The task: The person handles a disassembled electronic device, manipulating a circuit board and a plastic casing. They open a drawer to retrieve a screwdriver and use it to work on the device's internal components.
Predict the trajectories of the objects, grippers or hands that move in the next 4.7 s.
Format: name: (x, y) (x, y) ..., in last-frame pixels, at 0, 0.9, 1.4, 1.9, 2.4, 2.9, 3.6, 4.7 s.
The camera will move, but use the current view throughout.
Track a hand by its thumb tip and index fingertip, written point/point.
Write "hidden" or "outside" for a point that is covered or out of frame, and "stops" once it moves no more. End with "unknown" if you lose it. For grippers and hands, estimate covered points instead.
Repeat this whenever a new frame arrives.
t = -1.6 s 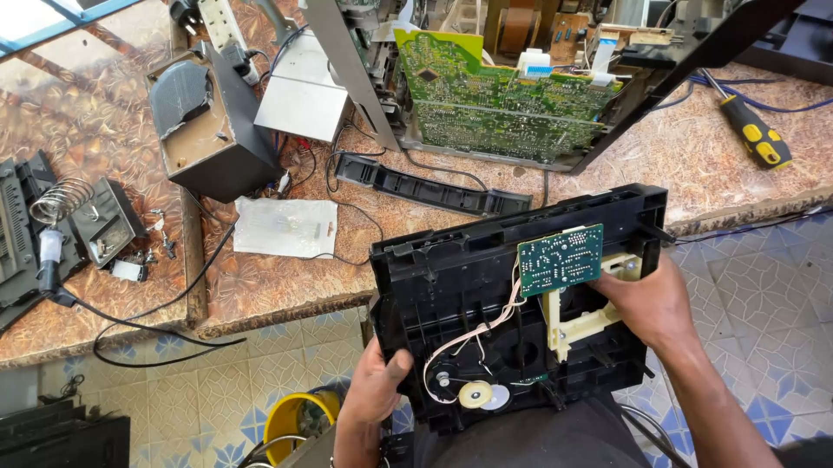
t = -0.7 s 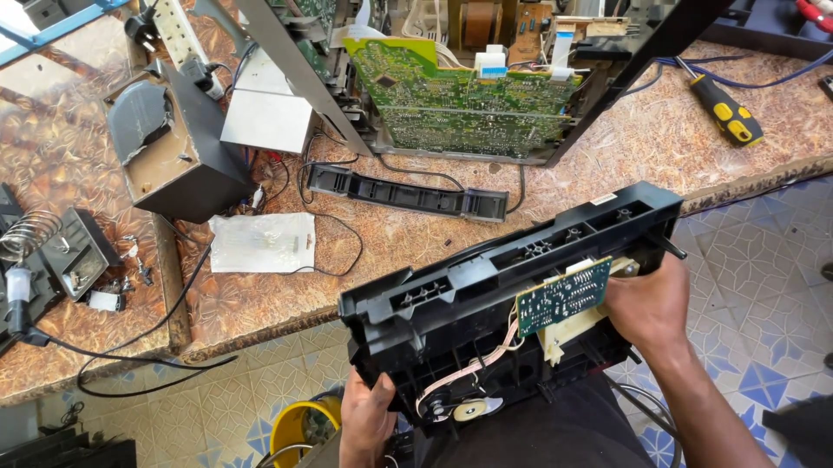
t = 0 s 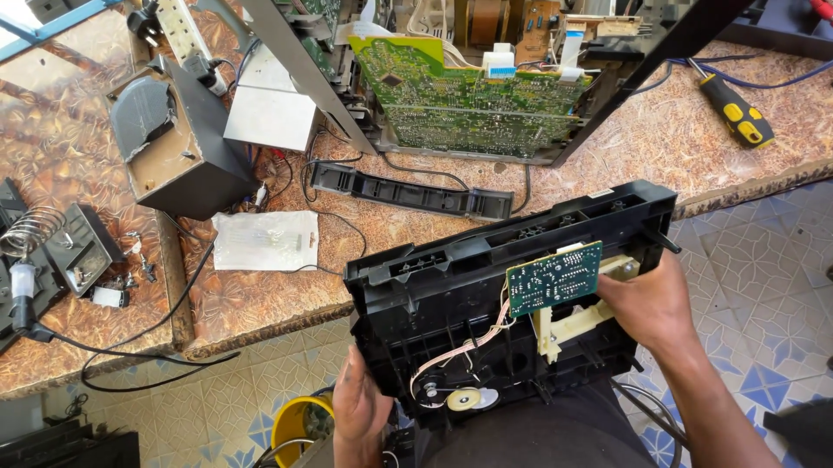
left hand: (352, 345)/(387, 313) (358, 343)/(387, 319) (363, 333)/(390, 298) (366, 327)/(385, 325) (397, 334)/(399, 310) (391, 340)/(395, 307) (389, 345)/(394, 299) (359, 306)/(366, 333)
right hand: (603, 283)/(614, 289) (575, 300)/(635, 249) (594, 271)/(626, 275) (591, 272)/(603, 243) (596, 272)/(624, 290) (596, 277)/(620, 296) (610, 267)/(605, 279) (621, 252)/(638, 300)

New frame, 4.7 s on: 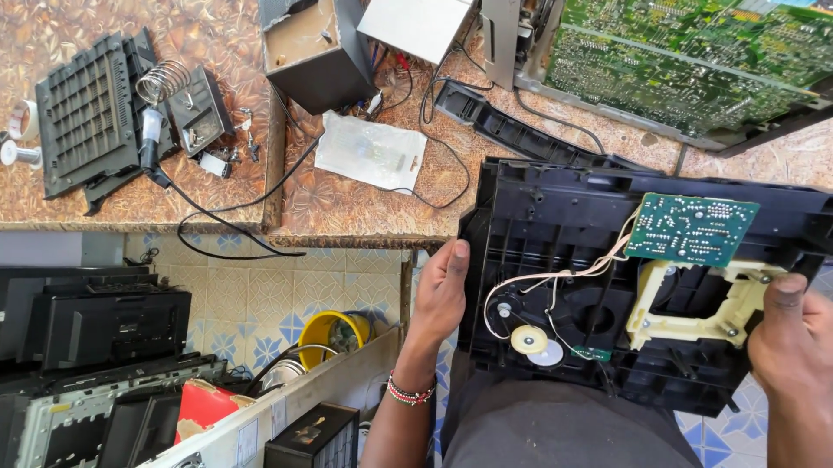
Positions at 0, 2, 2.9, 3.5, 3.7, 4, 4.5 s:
black plastic CD changer mechanism: (638, 283) outside (692, 306) (587, 300) (594, 301) (609, 311) (621, 325)
right hand: (790, 279)/(779, 337) outside outside (725, 382)/(766, 274) (728, 388)/(762, 281) (734, 366)/(755, 314) (773, 356)/(729, 308)

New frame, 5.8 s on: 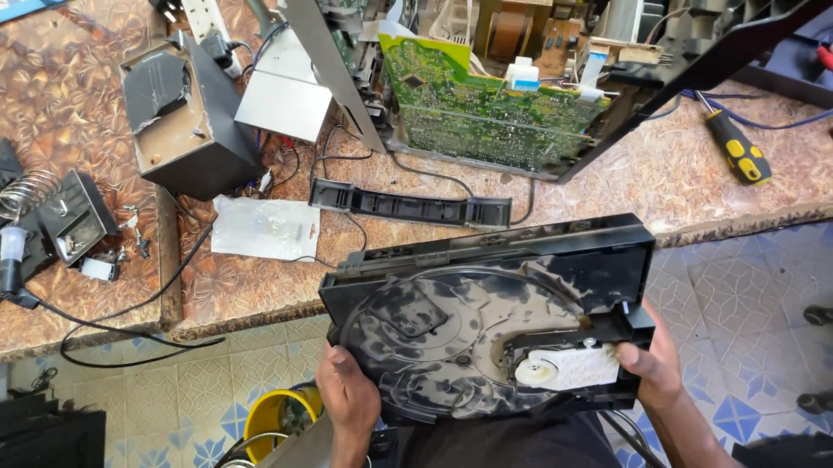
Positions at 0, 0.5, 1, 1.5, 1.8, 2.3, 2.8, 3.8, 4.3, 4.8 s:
black plastic CD changer mechanism: (487, 325) (481, 325) (464, 331) (465, 335) (464, 333) (464, 327) (462, 327) (457, 351) (455, 363) (422, 369)
left hand: (335, 354)/(359, 357) (325, 360)/(338, 324) (323, 351)/(342, 327) (326, 363)/(339, 388) (321, 364)/(351, 363) (326, 360)/(333, 393) (331, 356)/(343, 369) (311, 358)/(330, 339) (347, 458)/(366, 418) (364, 467)/(353, 460)
right hand: (621, 344)/(596, 278) (617, 352)/(596, 285) (560, 308)/(581, 243) (538, 298)/(584, 226) (544, 299)/(582, 234) (551, 295)/(587, 230) (557, 298)/(575, 238) (591, 333)/(590, 253) (524, 324)/(518, 257) (439, 302)/(431, 249)

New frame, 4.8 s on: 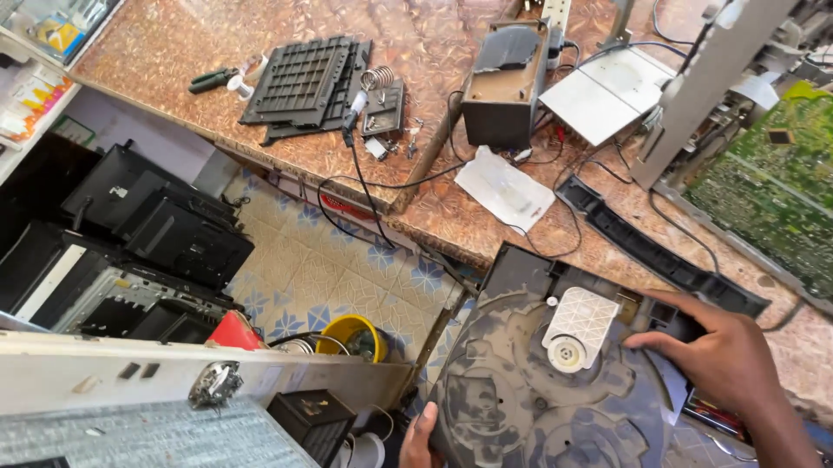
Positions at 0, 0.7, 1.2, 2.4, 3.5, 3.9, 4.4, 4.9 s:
black plastic CD changer mechanism: (557, 380) (564, 363) (556, 361) (557, 360) (552, 357) (548, 361) (552, 351) (557, 350)
left hand: (446, 416)/(437, 404) (446, 366)/(431, 352) (529, 279)/(493, 239) (522, 268)/(495, 241) (555, 281)/(491, 243) (550, 287)/(490, 245) (555, 282)/(486, 247) (562, 281)/(488, 250)
right hand: (629, 335)/(646, 290) (636, 306)/(665, 275) (659, 329)/(700, 305) (634, 326)/(693, 320) (635, 327)/(703, 325) (617, 333)/(696, 325) (615, 334)/(693, 323) (615, 332)/(691, 319)

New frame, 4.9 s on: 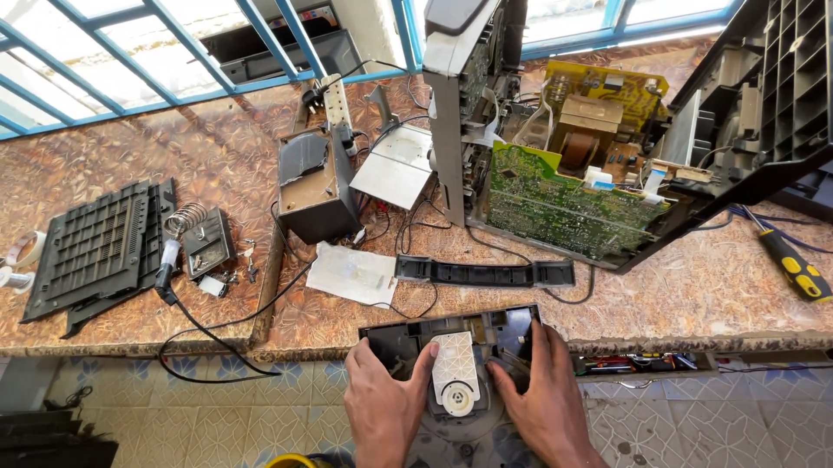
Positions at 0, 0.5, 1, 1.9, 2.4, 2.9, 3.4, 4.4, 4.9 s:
black plastic CD changer mechanism: (458, 406) (462, 411) (466, 421) (463, 431) (460, 414) (461, 419) (455, 404) (457, 428) (457, 432)
left hand: (432, 342)/(362, 341) (423, 337)/(372, 346) (456, 399)/(363, 340) (438, 430)/(360, 345) (437, 434)/(358, 359) (441, 434)/(360, 360) (439, 433)/(359, 368) (436, 432)/(349, 340) (441, 432)/(353, 349)
right hand: (494, 363)/(540, 320) (495, 360)/(546, 319) (493, 382)/(543, 318) (477, 420)/(536, 324) (479, 420)/(545, 334) (492, 437)/(541, 334) (487, 437)/(539, 349) (496, 429)/(532, 323) (490, 426)/(538, 324)

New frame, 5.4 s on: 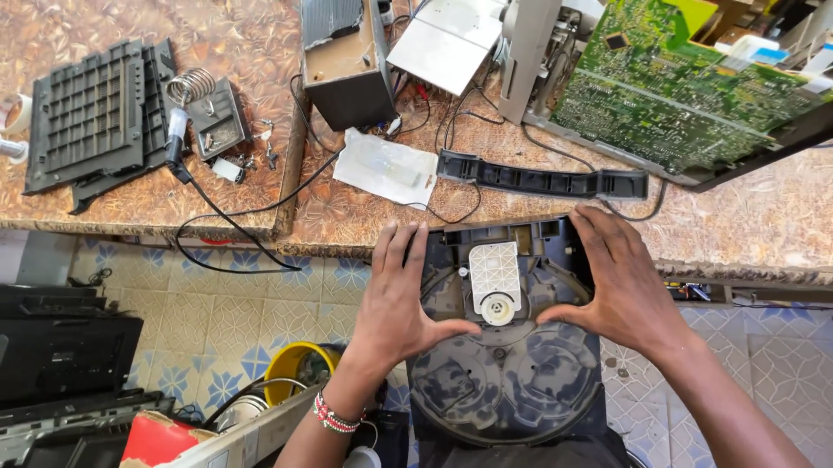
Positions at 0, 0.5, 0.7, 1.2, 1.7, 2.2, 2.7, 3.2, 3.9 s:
left hand: (480, 332)/(423, 224) (478, 331)/(429, 272) (482, 336)/(428, 272) (481, 331)/(427, 276) (480, 330)/(428, 277) (479, 330)/(427, 278) (481, 332)/(428, 285) (486, 330)/(429, 274) (484, 325)/(435, 271)
right hand: (542, 325)/(572, 210) (542, 309)/(565, 262) (527, 345)/(562, 261) (515, 335)/(559, 266) (519, 335)/(558, 269) (516, 333)/(559, 271) (520, 335)/(560, 269) (511, 337)/(556, 256) (520, 335)/(557, 264)

